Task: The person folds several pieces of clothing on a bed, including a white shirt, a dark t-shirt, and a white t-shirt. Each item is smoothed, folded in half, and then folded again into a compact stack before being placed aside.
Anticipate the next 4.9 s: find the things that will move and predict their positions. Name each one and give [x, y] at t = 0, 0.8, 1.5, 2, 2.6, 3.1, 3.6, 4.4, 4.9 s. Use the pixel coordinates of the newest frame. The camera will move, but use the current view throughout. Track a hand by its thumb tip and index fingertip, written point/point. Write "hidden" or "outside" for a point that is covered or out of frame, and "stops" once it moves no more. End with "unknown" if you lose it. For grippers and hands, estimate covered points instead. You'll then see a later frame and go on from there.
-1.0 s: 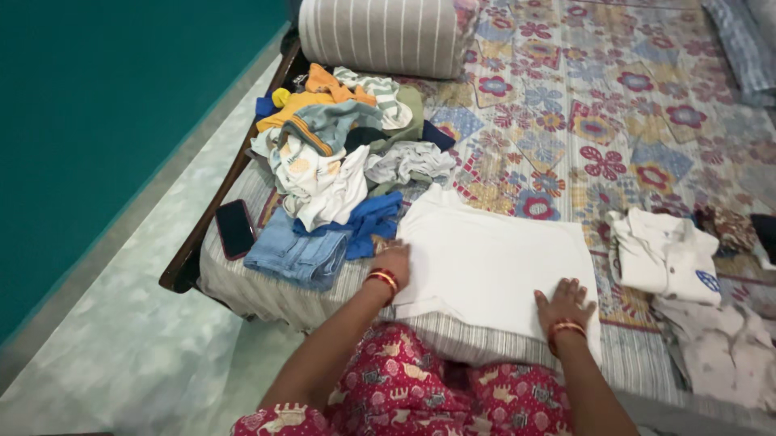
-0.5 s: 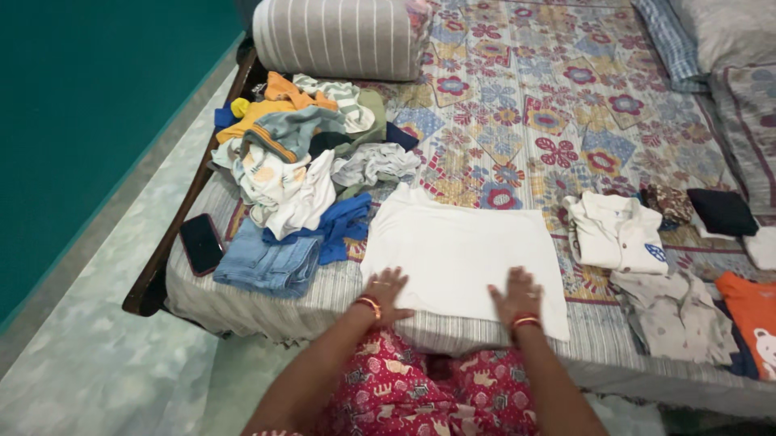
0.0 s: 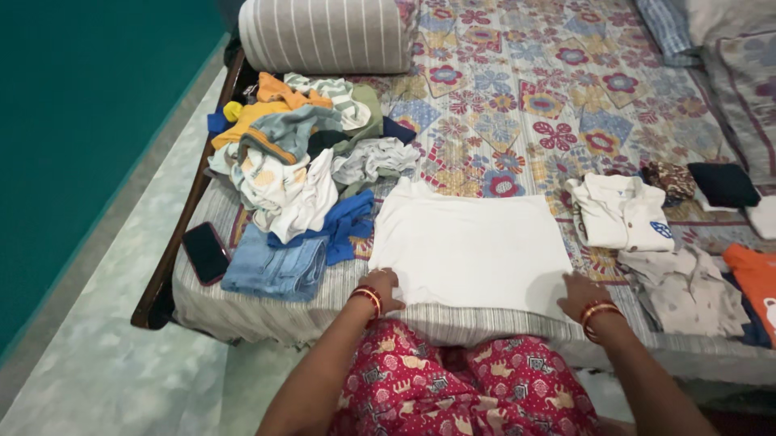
white sleeveless shirt: [470, 252] [472, 253] [474, 254] [475, 238] stops
left hand: [402, 308]/[394, 288] [397, 309]/[397, 302] [403, 306]/[407, 298] [406, 248]/[405, 241] [401, 252]/[378, 240] [396, 244]/[384, 238] [388, 256]/[394, 241] [434, 269]/[432, 250] [459, 311]/[462, 274]
right hand: [557, 299]/[564, 273] [572, 326]/[569, 309] [572, 316]/[573, 310] [571, 272]/[577, 264] [556, 260]/[570, 250] [555, 259]/[569, 249] [560, 262]/[565, 251] [513, 271]/[540, 250] [460, 295]/[460, 265]

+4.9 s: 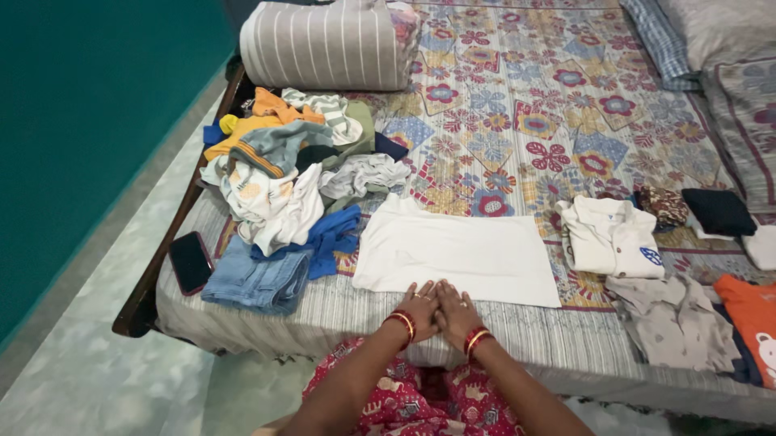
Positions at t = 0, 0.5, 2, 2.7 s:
white sleeveless shirt: [453, 254] [453, 254] [437, 234] [429, 233]
left hand: [439, 328]/[444, 290] [433, 310]/[422, 278] [367, 245]/[379, 250] [371, 258]/[367, 244]
right hand: [440, 311]/[443, 281] [471, 296]/[490, 272] [385, 245]/[389, 233] [405, 272]/[399, 258]

